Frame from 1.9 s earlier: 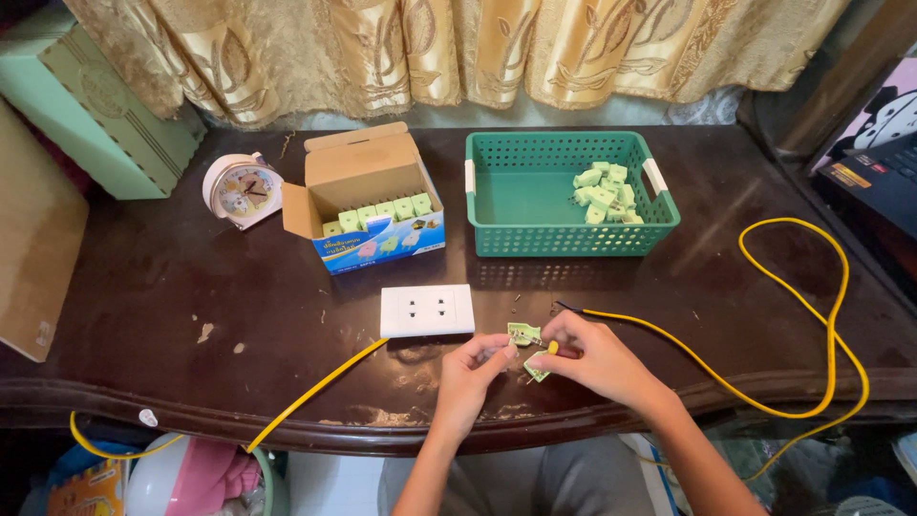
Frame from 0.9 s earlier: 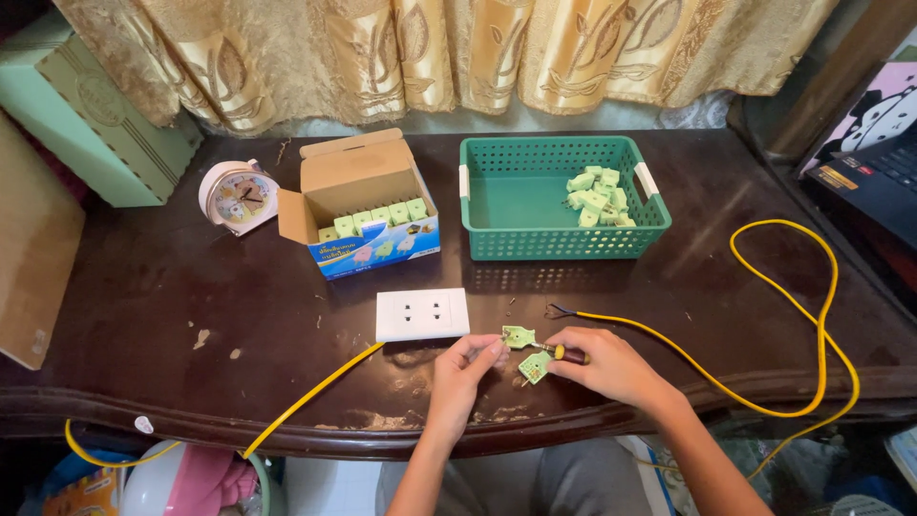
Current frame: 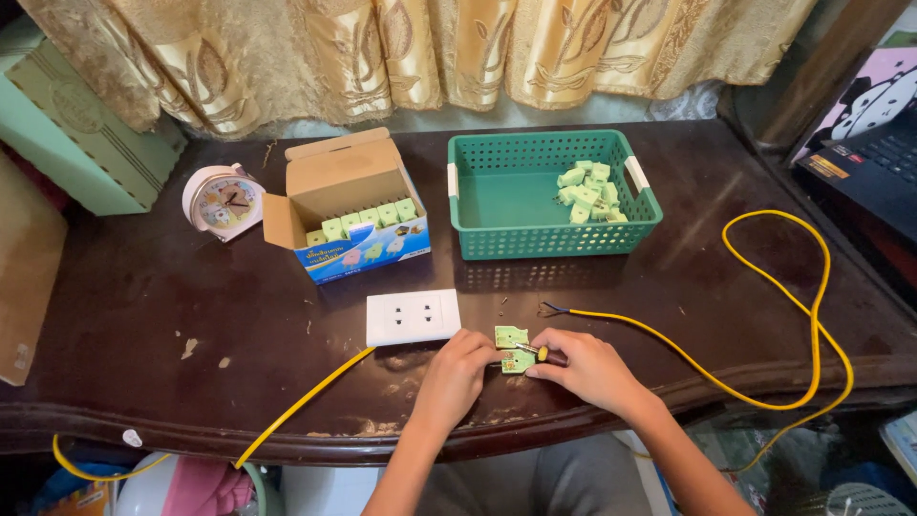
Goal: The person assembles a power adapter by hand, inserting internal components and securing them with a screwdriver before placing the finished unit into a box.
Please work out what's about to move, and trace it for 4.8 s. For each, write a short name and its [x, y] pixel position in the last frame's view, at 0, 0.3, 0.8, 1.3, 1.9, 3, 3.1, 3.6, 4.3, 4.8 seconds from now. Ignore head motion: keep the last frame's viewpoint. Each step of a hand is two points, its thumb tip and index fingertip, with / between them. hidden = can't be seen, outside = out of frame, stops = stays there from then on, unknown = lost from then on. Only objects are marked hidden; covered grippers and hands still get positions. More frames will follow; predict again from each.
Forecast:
light green plug body with metal prongs: [516, 361] [518, 361] [520, 362] [511, 357] [514, 361] [533, 338] [541, 333] [520, 319] [513, 323] [514, 309]
light green plug cover half: [510, 337] [510, 337] [506, 336] [534, 355] [520, 356] hidden hidden hidden hidden hidden
red and yellow screwdriver: [546, 354] [556, 339] [595, 335] stops
left hand: [490, 360]/[501, 358] [490, 363]/[501, 357] [512, 374]/[507, 360] [510, 374]/[503, 347] [485, 346]/[487, 323] [503, 334]/[502, 314] [499, 342]/[502, 328] [513, 326]/[515, 333] [507, 324]/[505, 315] [523, 334]/[514, 306]
right hand: [531, 373]/[539, 360] [538, 354]/[547, 341] [518, 337]/[520, 317] [520, 367]/[531, 360] [510, 370]/[512, 362] [533, 352]/[535, 325] [538, 345]/[540, 318] [526, 324]/[516, 309] [525, 319]/[508, 306] [531, 311]/[516, 299]

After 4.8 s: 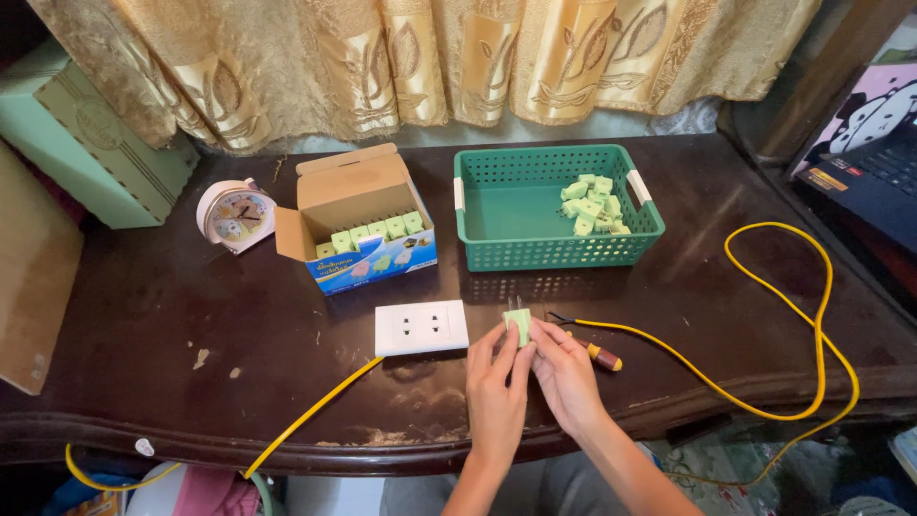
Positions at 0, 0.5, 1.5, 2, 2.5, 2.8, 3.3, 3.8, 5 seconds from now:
light green plug body with metal prongs: [517, 325] [509, 318] [496, 323] [499, 325] stops
red and yellow screwdriver: [596, 353] [596, 353] [596, 353] [596, 353] [596, 353] [571, 335] [541, 351] [544, 344] [536, 350]
left hand: [527, 351]/[518, 322] [516, 339]/[506, 319] [496, 332]/[498, 326] [496, 333]/[501, 333] [497, 335]/[506, 332] [497, 338]/[503, 331] [498, 341]/[497, 333] stops
right hand: [535, 327]/[520, 315] [526, 333]/[511, 316] [514, 305]/[517, 312] [512, 328]/[513, 327] [521, 346]/[510, 330] [564, 342]/[574, 326] [530, 364]/[548, 359] [523, 351]/[543, 342] [521, 360]/[537, 333]

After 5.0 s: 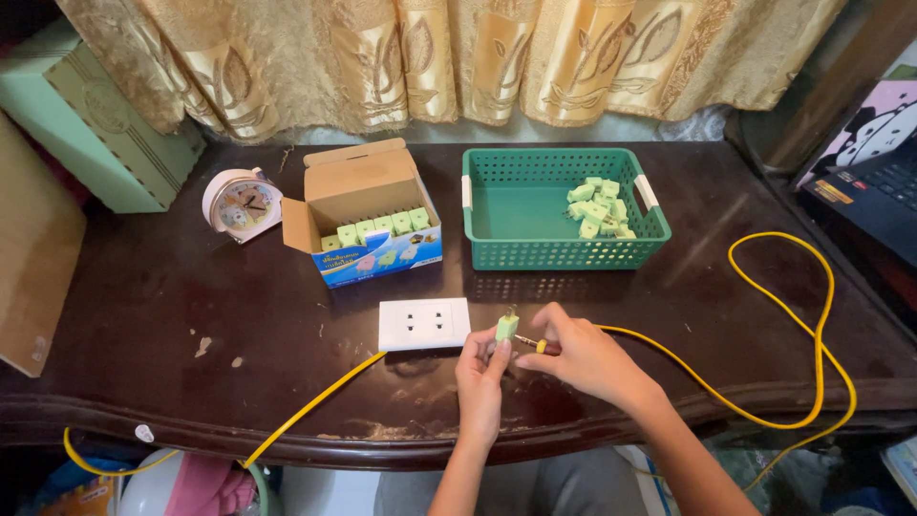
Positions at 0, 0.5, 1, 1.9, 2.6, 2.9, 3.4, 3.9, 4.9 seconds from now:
red and yellow screwdriver: [545, 347] [541, 346] [546, 344] [553, 353] [558, 349] [551, 353] [550, 347] [542, 352] [563, 369]
right hand: [522, 359]/[539, 332] [528, 340]/[543, 339] [540, 332]/[564, 356] [534, 364]/[558, 354] [547, 354]/[566, 363] [534, 360]/[552, 351] [540, 357]/[556, 356] [540, 339]/[533, 373] [554, 354]/[549, 366]

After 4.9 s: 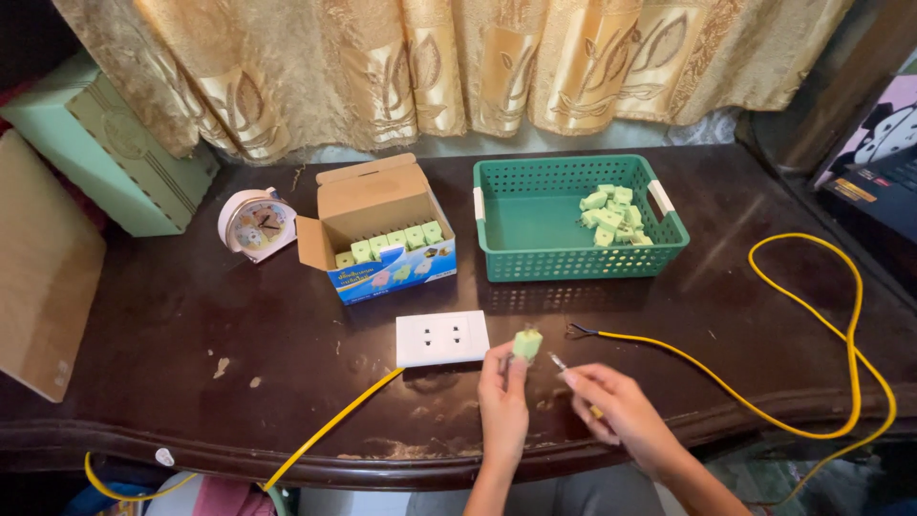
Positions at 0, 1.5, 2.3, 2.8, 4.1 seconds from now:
light green plug body with metal prongs: [526, 345] [481, 338] hidden hidden hidden
red and yellow screwdriver: [580, 390] [628, 337] [628, 337] [628, 337] hidden
blue cardboard box of plugs: [384, 244] [384, 244] [384, 244] [384, 244] [530, 358]
left hand: [520, 358]/[522, 346] [483, 361]/[471, 328] [329, 267]/[332, 278] [310, 261]/[279, 256] [463, 402]/[451, 437]
right hand: [570, 373]/[565, 385] [544, 353]/[532, 359] [534, 372]/[534, 384] [457, 314]/[480, 280] [607, 421]/[625, 355]

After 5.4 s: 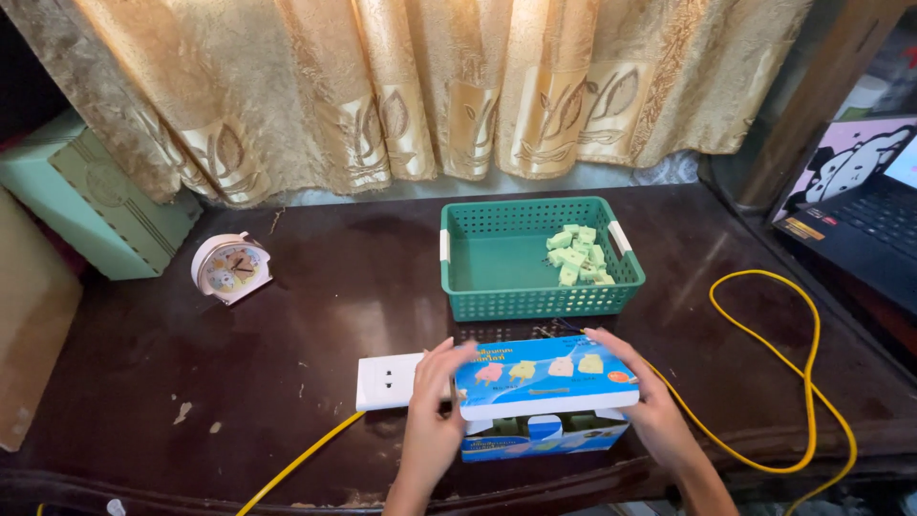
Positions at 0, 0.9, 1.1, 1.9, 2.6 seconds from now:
left hand: [477, 394]/[473, 348] [542, 440]/[522, 404] [520, 442]/[517, 414] [536, 451]/[540, 443] [533, 438]/[532, 436]
right hand: [598, 401]/[597, 332] [588, 430]/[573, 406] [588, 434]/[575, 412] [581, 440]/[573, 417] [585, 433]/[581, 420]

